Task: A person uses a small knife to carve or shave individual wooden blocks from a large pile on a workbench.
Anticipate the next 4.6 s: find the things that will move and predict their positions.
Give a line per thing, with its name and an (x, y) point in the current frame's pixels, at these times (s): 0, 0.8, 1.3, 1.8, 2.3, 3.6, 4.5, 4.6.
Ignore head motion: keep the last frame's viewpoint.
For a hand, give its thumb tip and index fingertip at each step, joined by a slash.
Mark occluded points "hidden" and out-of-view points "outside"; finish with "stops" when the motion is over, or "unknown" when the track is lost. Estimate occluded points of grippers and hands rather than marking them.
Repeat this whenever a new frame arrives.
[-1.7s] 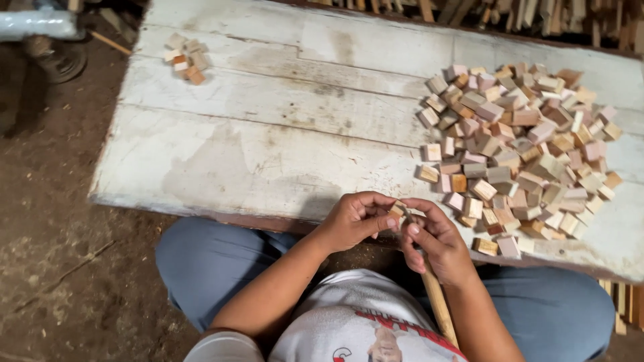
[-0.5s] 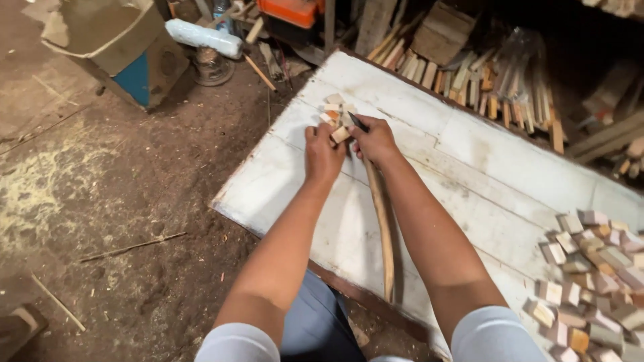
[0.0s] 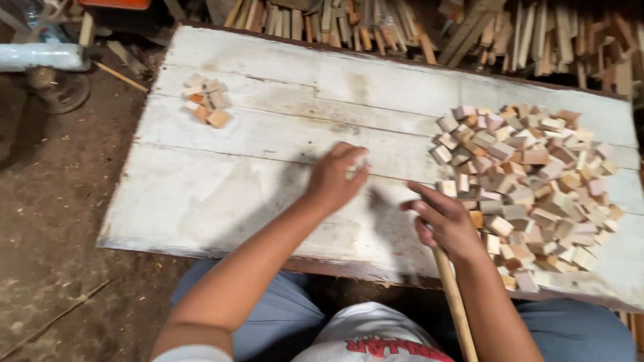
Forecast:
long wooden-handled carving knife: (447, 277) (479, 321) (457, 326) (454, 328) (464, 321) (464, 316) (463, 325) (462, 325)
small pale wooden block: (441, 155) (427, 235) (408, 248) (409, 246) (414, 253) (415, 247) (415, 244) (412, 243)
left hand: (373, 173)/(376, 156) (428, 247)/(420, 228) (407, 259)/(406, 234) (409, 258)/(403, 237) (422, 257)/(410, 243) (415, 252)/(411, 236) (412, 250)/(406, 238) (411, 249)/(405, 237)
right hand: (427, 209)/(419, 189) (456, 255)/(445, 230) (424, 268)/(414, 241) (417, 271)/(410, 239) (434, 261)/(424, 242) (440, 260)/(428, 235) (432, 266)/(421, 242) (431, 264)/(420, 240)

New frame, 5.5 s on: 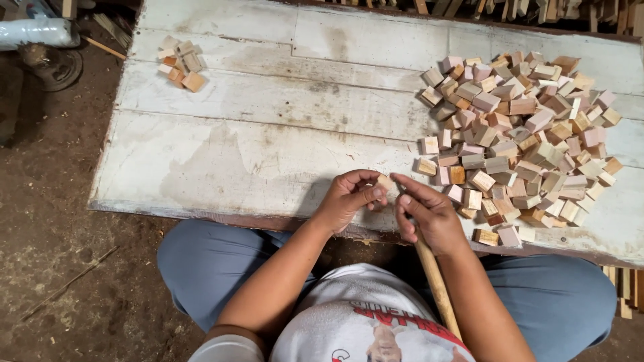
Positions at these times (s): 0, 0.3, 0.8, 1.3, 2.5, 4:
left hand: (381, 189)/(381, 174) (382, 188)/(383, 175) (376, 199)/(375, 185) (385, 204)/(381, 187) (377, 196)/(375, 187) (376, 196)/(377, 179)
right hand: (408, 198)/(400, 174) (401, 205)/(395, 178) (393, 215)/(385, 183) (400, 209)/(391, 184) (392, 214)/(384, 185) (393, 213)/(389, 180)

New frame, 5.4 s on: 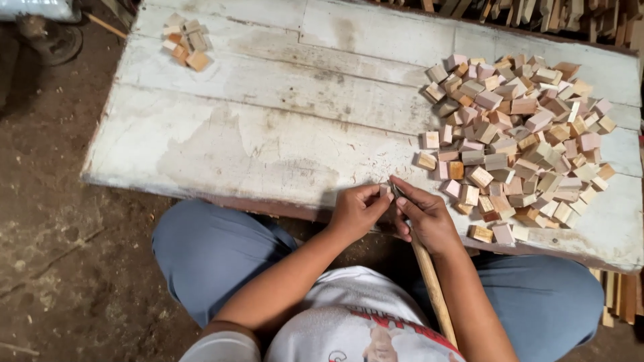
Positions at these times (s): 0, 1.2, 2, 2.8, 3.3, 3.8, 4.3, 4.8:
long wooden-handled carving knife: (426, 266) (411, 258) (406, 269) (383, 280) (406, 260) (415, 258) (414, 258) (409, 258)
small pale wooden block: (385, 191) (372, 179) (371, 181) (360, 184) (372, 185) (374, 185) (376, 183) (366, 181)
left hand: (390, 195)/(391, 191) (373, 183)/(374, 176) (372, 186)/(372, 176) (361, 190)/(368, 178) (369, 196)/(369, 180) (375, 193)/(372, 179) (373, 186)/(376, 173) (373, 189)/(366, 164)
right hand: (401, 200)/(395, 178) (392, 195)/(388, 172) (393, 193)/(390, 175) (371, 206)/(371, 183) (382, 202)/(377, 183) (392, 203)/(385, 180) (393, 202)/(386, 183) (388, 202)/(380, 181)

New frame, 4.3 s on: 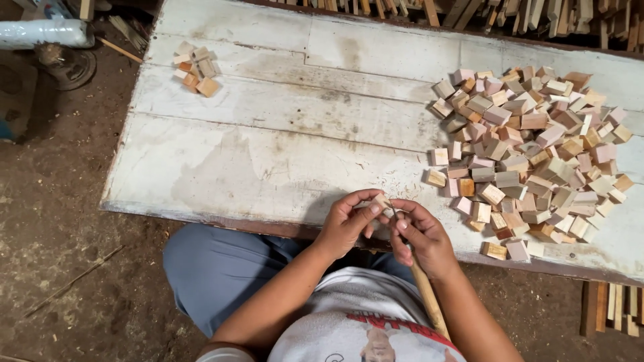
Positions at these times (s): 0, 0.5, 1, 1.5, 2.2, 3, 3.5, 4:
left hand: (378, 206)/(381, 191) (377, 210)/(369, 184) (384, 213)/(378, 201) stops

